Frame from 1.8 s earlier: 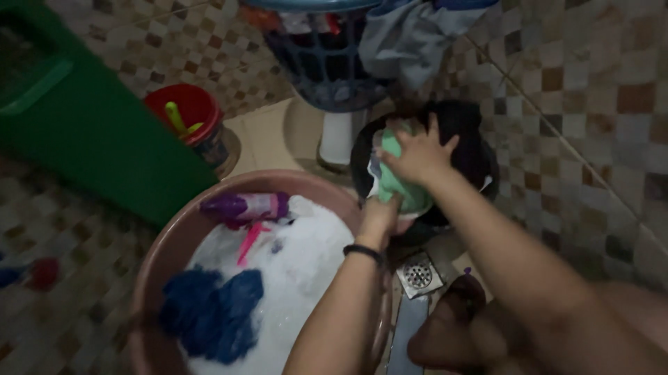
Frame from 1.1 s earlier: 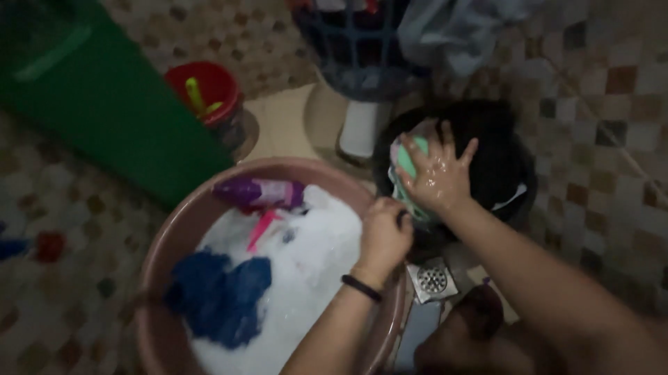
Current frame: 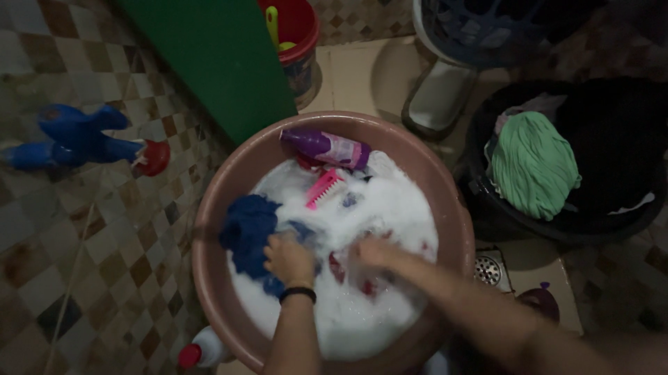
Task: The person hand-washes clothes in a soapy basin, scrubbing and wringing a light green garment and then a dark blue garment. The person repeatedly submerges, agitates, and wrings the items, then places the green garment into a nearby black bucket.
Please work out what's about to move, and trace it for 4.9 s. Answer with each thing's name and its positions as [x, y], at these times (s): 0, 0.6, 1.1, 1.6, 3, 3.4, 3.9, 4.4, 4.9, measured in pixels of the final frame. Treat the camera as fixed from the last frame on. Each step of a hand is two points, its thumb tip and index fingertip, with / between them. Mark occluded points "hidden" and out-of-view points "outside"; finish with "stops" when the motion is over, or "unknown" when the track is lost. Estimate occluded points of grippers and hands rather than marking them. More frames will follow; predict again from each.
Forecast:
purple bottle with pink cap: [327, 148] [327, 148] [312, 152] [270, 137] [230, 220] [230, 220] [230, 220] [240, 222] [304, 191]
dark blue and grey garment: hidden hidden hidden hidden hidden [379, 245] [423, 251] [395, 280] [395, 304]
teal blue cloth: [259, 240] [268, 245] [268, 245] [267, 243] [284, 239] [287, 225] [283, 217] stops
left hand: [303, 247]/[295, 237] [350, 258]/[344, 226] [344, 245]/[340, 240] [303, 213]/[287, 206] [351, 251]/[339, 228] [348, 263]/[341, 227] [311, 241]/[299, 235] [204, 242]/[215, 239] [308, 175]/[292, 166]
right hand: [357, 258]/[355, 251] [350, 198]/[349, 188] [323, 178]/[335, 144] [255, 164]/[265, 135] [378, 233]/[378, 203] [391, 247]/[387, 249] [448, 109]/[444, 109] [399, 217]/[404, 214] [400, 237]/[404, 219]

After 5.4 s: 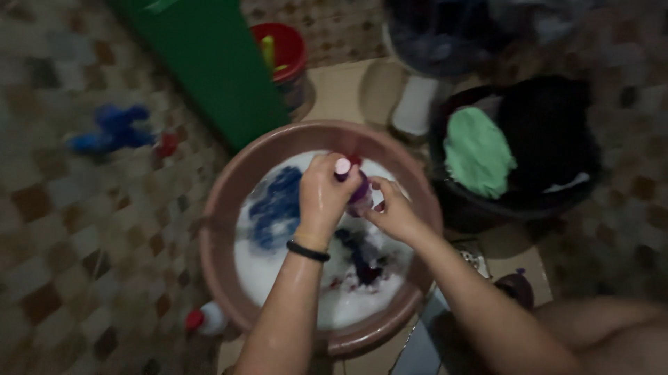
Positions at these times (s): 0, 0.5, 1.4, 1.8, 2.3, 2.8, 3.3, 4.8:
purple bottle with pink cap: [356, 186] [348, 167] [388, 128] stops
dark blue and grey garment: [360, 258] [360, 258] [358, 259] [344, 258] [356, 266] [311, 182] [339, 221] [347, 225]
left hand: [356, 167]/[345, 157] [350, 169]/[347, 149] [386, 247]/[378, 234] [328, 243]/[326, 221] [338, 253]/[338, 252] [245, 112]/[265, 111] [322, 194]/[332, 197] [349, 206]/[334, 175]
right hand: [361, 211]/[369, 177] [347, 165]/[348, 146] [380, 125]/[394, 120] [360, 257]/[348, 234] [362, 262]/[354, 254] [353, 237]/[344, 224] [314, 211]/[316, 204] [339, 171]/[343, 177]

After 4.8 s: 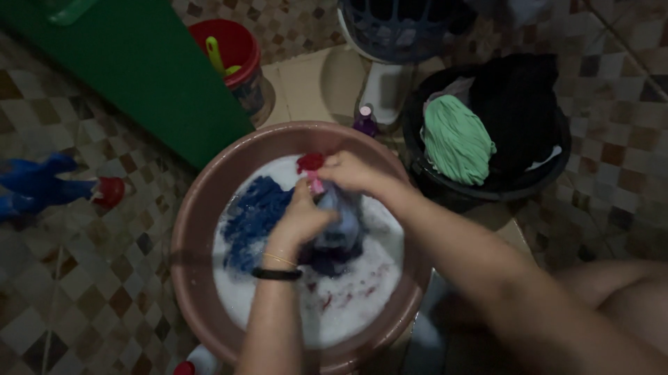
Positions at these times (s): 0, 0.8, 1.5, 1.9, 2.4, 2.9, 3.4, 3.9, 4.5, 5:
dark blue and grey garment: [336, 229] [314, 204] [338, 233] [341, 242] [321, 227] [326, 226] [326, 232] [333, 239] stops
left hand: [336, 211]/[315, 179] [278, 193]/[303, 192] [338, 187]/[335, 199] [323, 192]/[329, 195] [352, 229]/[350, 231] [327, 216]/[328, 204] [324, 196]/[329, 201] [334, 202]/[337, 203] [328, 205]/[332, 203] [316, 197]/[321, 196]
right hand: [320, 174]/[324, 179] [271, 211]/[273, 212] [347, 171]/[329, 165] [351, 172]/[344, 169] [351, 210]/[353, 213] [338, 210]/[337, 206] [330, 213]/[331, 214] [346, 198]/[336, 194] [339, 206]/[338, 207] [342, 205]/[335, 204]

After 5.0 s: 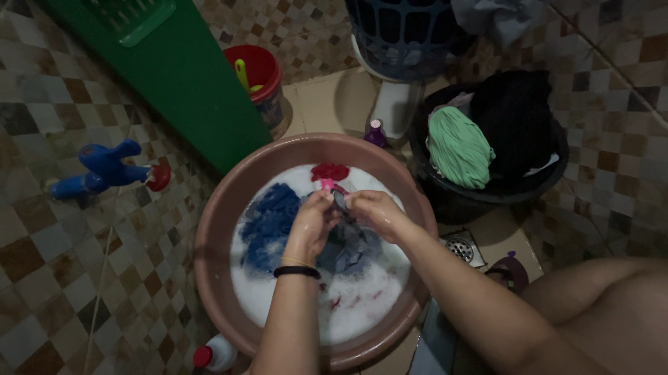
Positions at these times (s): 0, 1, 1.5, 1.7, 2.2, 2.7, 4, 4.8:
dark blue and grey garment: [347, 234] [346, 233] [334, 208] [334, 209] [370, 186] [353, 240] [345, 223] [352, 229]
left hand: [330, 196]/[334, 195] [349, 198]/[342, 197] [234, 204]/[248, 199] [226, 222]/[224, 223] [323, 215]/[320, 202] [312, 228]/[312, 233] [334, 189]/[340, 192] [316, 188]/[331, 186]
right hand: [353, 204]/[347, 203] [360, 192]/[353, 197] [419, 149]/[401, 151] [425, 129]/[407, 135] [430, 98]/[420, 100] [387, 193]/[386, 171] [339, 157]/[346, 162] [297, 189]/[300, 183]

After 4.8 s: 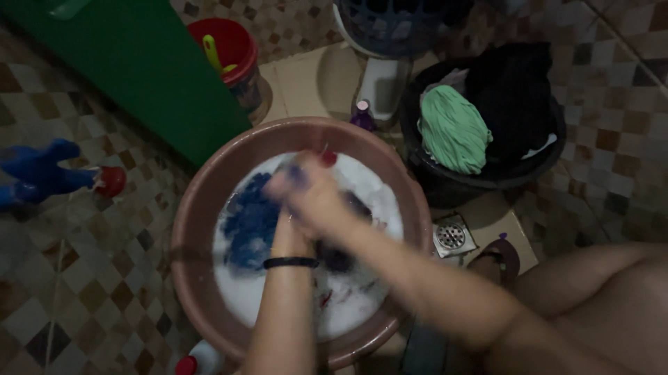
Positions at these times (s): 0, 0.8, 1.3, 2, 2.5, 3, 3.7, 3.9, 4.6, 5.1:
dark blue and grey garment: [339, 224] [337, 201] [315, 204] [330, 204] [344, 168] [318, 216] [338, 222] [319, 215] [317, 197] [337, 223]
left hand: [298, 179]/[314, 175] [300, 167]/[313, 164] [292, 153]/[300, 164] [306, 185]/[317, 185] [341, 209]/[337, 205] [317, 185]/[326, 180] [312, 182]/[323, 178] [304, 188]/[312, 182] [264, 151]/[284, 148] [313, 185]/[324, 189]
right hand: [274, 186]/[278, 178] [318, 147]/[314, 138] [318, 230]/[309, 211] [286, 212]/[295, 208] [370, 108]/[354, 100] [299, 220]/[307, 206] [320, 184]/[319, 189] [281, 220]/[291, 216] [343, 208]/[343, 196] [291, 200]/[299, 201]

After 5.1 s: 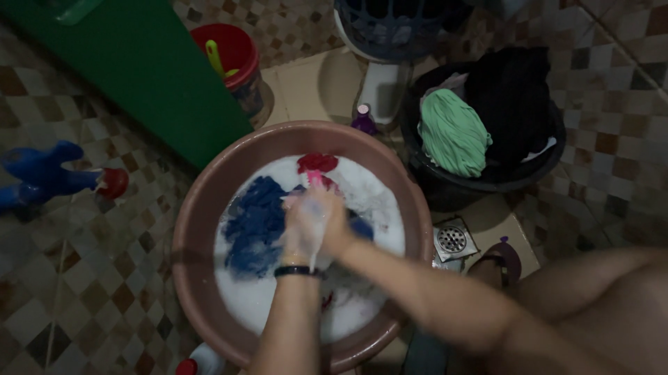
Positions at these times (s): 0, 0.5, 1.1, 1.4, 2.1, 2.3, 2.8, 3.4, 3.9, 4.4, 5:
dark blue and grey garment: [339, 227] [339, 231] [333, 236] [339, 239] [338, 197] [334, 206] [339, 216] [312, 204] [337, 213] [321, 191] [338, 243]
left hand: [315, 189]/[327, 193] [308, 188]/[321, 197] [340, 272]/[335, 275] [340, 267]/[339, 263] [289, 161]/[316, 159] [306, 182]/[320, 174] [323, 179]/[336, 184] [250, 179]/[262, 171] [302, 178]/[320, 175] [284, 165]/[320, 154] [316, 190]/[331, 190]
right hand: [292, 203]/[301, 205] [344, 182]/[349, 187] [338, 265]/[346, 230] [366, 288]/[366, 275] [353, 171]/[336, 152] [298, 191]/[305, 191] [322, 168]/[328, 171] [340, 196]/[326, 174] [340, 176]/[347, 178] [346, 182]/[336, 171] [315, 175]/[316, 178]

